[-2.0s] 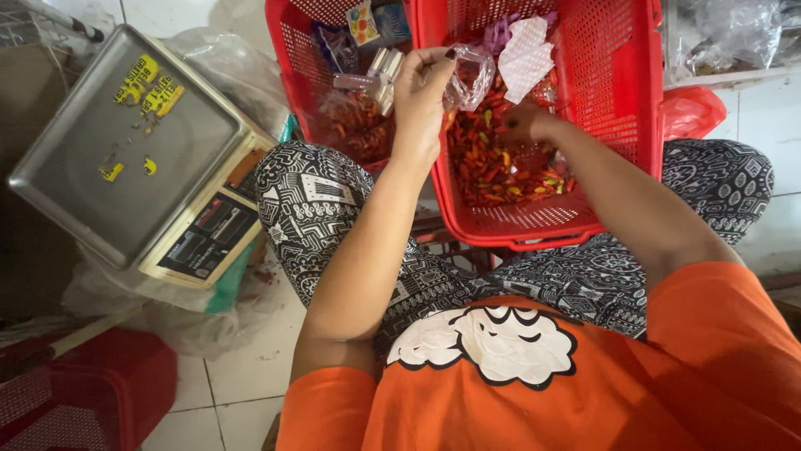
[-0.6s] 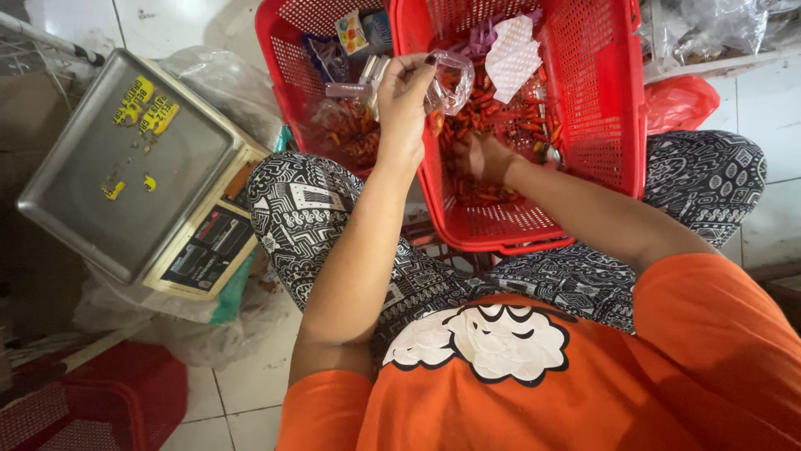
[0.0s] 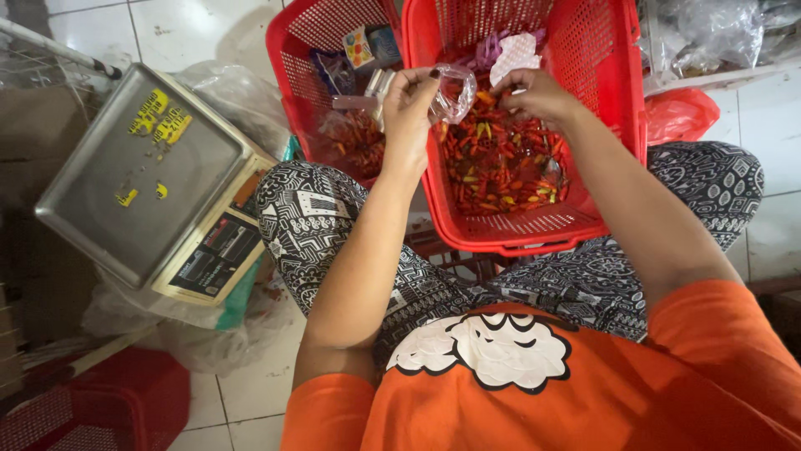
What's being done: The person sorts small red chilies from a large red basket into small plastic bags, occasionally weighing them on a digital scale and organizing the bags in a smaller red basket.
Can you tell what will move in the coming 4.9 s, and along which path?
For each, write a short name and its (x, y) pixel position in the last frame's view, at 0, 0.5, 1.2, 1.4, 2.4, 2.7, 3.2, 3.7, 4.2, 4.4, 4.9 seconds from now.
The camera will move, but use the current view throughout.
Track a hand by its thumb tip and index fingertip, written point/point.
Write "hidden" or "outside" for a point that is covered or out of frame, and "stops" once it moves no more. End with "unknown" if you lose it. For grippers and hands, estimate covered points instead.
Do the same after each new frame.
small clear plastic bag: (452, 95) (474, 107) (491, 112) (494, 105) (411, 42) (367, 36) (419, 74) (430, 81) stops
handful of red chilies: (511, 95) (508, 93) (503, 100) (489, 107) hidden hidden hidden hidden hidden hidden hidden
left hand: (433, 77)/(432, 73) (462, 89)/(459, 87) (464, 93)/(469, 89) (468, 91)/(473, 85) (371, 50)/(365, 42) (342, 43)/(337, 39) (402, 71)/(402, 67) (413, 71)/(414, 68) stops
right hand: (503, 106)/(496, 95) (520, 106)/(512, 89) (523, 108)/(499, 79) (528, 92)/(513, 66) (527, 109)/(529, 94) (530, 125)/(527, 102) (516, 122)/(515, 107) (503, 118)/(493, 108) (493, 115)/(487, 102) (493, 92)/(484, 83) (449, 111)/(436, 82)

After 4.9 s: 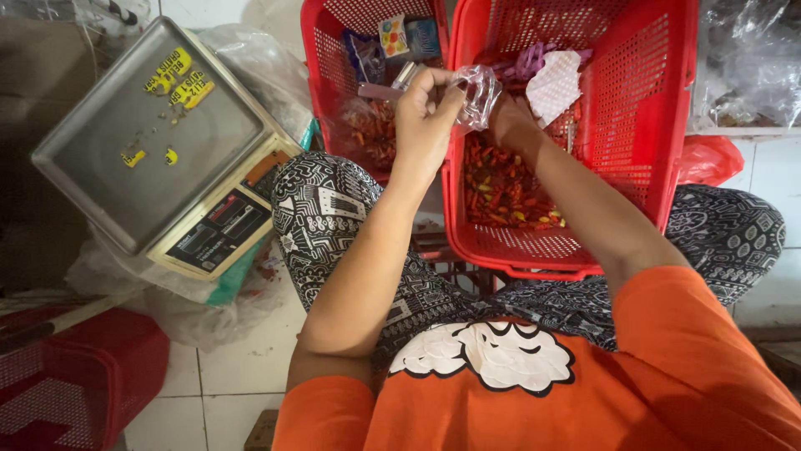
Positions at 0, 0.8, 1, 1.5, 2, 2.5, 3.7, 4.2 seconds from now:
small clear plastic bag: (477, 98) (486, 100) (486, 101) (483, 105) (484, 109) (483, 110) (478, 115) (485, 125)
handful of red chilies: hidden (542, 134) (547, 136) (550, 128) (550, 138) (553, 140) (519, 127) (513, 124)
left hand: (462, 91)/(461, 84) (473, 93)/(471, 87) (472, 92)/(472, 87) (467, 98)/(468, 94) (470, 100)/(473, 96) (469, 102)/(471, 98) (485, 102)/(491, 89) (490, 108)/(498, 92)
right hand: (478, 127)/(470, 95) (534, 155)/(529, 138) (550, 135)/(538, 125) (570, 114)/(545, 100) (569, 127)/(546, 111) (558, 130)/(543, 112) (534, 111)/(508, 99) (536, 94)/(513, 93)

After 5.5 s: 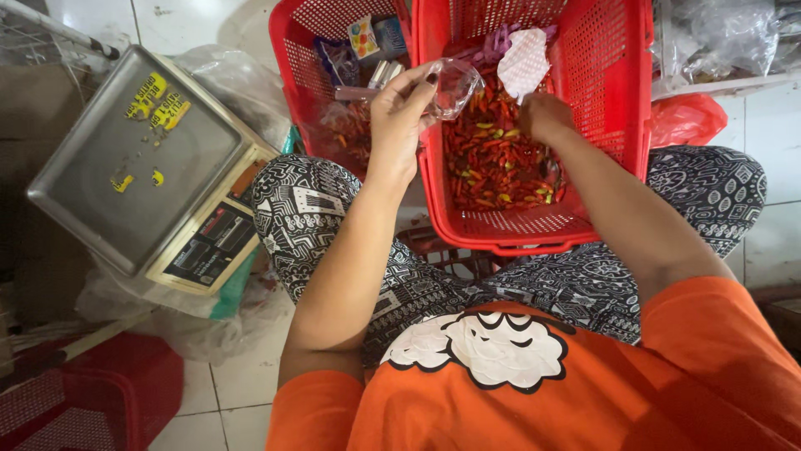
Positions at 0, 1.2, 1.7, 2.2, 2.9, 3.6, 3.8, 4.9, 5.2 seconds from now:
small clear plastic bag: (452, 90) (455, 88) (458, 87) (462, 87) (449, 96) (447, 97) (448, 95) (436, 95) (434, 95)
handful of red chilies: hidden hidden (510, 129) (518, 85) (459, 101) hidden hidden hidden hidden
left hand: (431, 85)/(435, 68) (435, 82)/(437, 63) (438, 82)/(441, 62) (445, 83)/(451, 64) (441, 86)/(442, 61) (434, 83)/(436, 64) (433, 86)/(440, 68) (421, 79)/(423, 74) (420, 80)/(423, 75)
right hand: (523, 119)/(529, 118) (495, 168)/(490, 132) (499, 137)/(491, 127) (536, 78)/(529, 62) (483, 98)/(450, 54) (474, 120)/(457, 91) (474, 106)/(457, 85) (460, 123)/(453, 98) (457, 137)/(442, 100)

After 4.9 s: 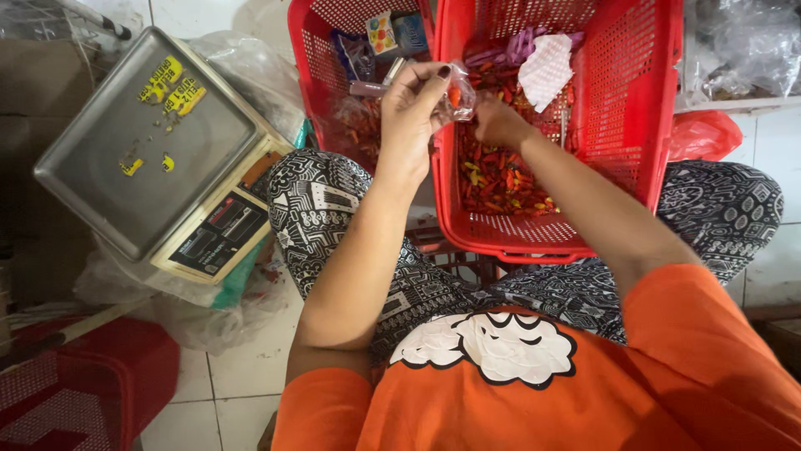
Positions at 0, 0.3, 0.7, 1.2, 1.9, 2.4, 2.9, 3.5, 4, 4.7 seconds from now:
small clear plastic bag: (458, 94) (457, 94) (460, 92) (472, 96) (472, 97) (470, 99) (468, 102) (469, 99) (468, 103) (476, 104)
left hand: (444, 76)/(447, 72) (444, 78)/(447, 73) (449, 77)/(453, 70) (458, 79)/(462, 72) (460, 81)/(464, 75) (459, 84)/(462, 76) (457, 87)/(460, 76) (458, 86)/(462, 76) (459, 86)/(463, 77) (472, 84)/(475, 75)
right hand: (473, 126)/(467, 101) (468, 141)/(456, 102) (501, 157)/(487, 135) (524, 128)/(519, 123) (520, 117)/(510, 116) (465, 123)/(466, 116) (453, 131)/(455, 121) (467, 162)/(464, 142) (462, 171)/(462, 141) (506, 133)/(499, 122)

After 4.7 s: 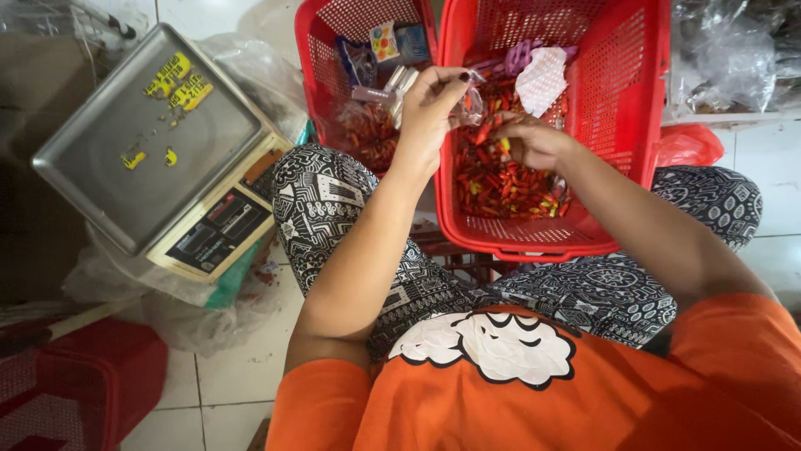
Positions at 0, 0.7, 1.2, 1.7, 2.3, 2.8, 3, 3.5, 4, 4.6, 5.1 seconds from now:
small clear plastic bag: (468, 101) (470, 109) (481, 133) (540, 125) (523, 142) (516, 131) (520, 126) (518, 125) (529, 103) (533, 106) (507, 99)
handful of red chilies: (493, 132) (521, 120) (526, 133) (585, 121) (553, 137) (534, 128) hidden hidden hidden hidden hidden
left hand: (463, 82)/(466, 74) (468, 93)/(471, 87) (500, 123)/(508, 113) (562, 106)/(577, 80) (530, 116)/(538, 98) (519, 117)/(526, 97) (516, 117)/(523, 100) (512, 115)/(513, 96) (498, 105)/(501, 106) (504, 101)/(508, 99) (489, 87)/(491, 84)
right hand: (497, 135)/(491, 125) (540, 132)/(512, 96) (546, 150)/(515, 119) (591, 137)/(567, 105) (556, 152)/(529, 129) (533, 147)/(524, 124) (534, 139)/(524, 117) (537, 124)/(529, 115) (561, 93)/(554, 87) (574, 79)/(568, 70) (542, 107)/(537, 82)

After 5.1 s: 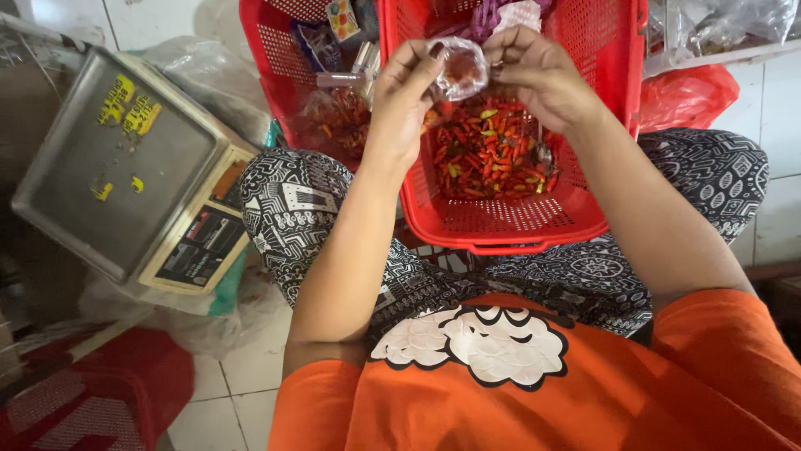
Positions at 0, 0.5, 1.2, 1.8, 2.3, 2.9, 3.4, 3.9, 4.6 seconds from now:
small clear plastic bag: (458, 71) (416, 43) (414, 43) (413, 42) (421, 36) (425, 40) (427, 41) stops
left hand: (434, 62)/(436, 57) (388, 34)/(390, 37) (389, 36)/(392, 36) (391, 30)/(395, 30) (403, 26)/(407, 29) (405, 30)/(411, 29) (410, 29)/(415, 31) (415, 30)/(420, 31) (417, 33)/(421, 32)
right hand: (500, 75)/(490, 47) (445, 153)/(445, 140) (475, 143)/(479, 132) (440, 119)/(442, 105) (452, 128)/(446, 112) (473, 87)/(478, 88) (483, 113)/(467, 91) (481, 73)/(467, 69) (488, 117)/(489, 79)

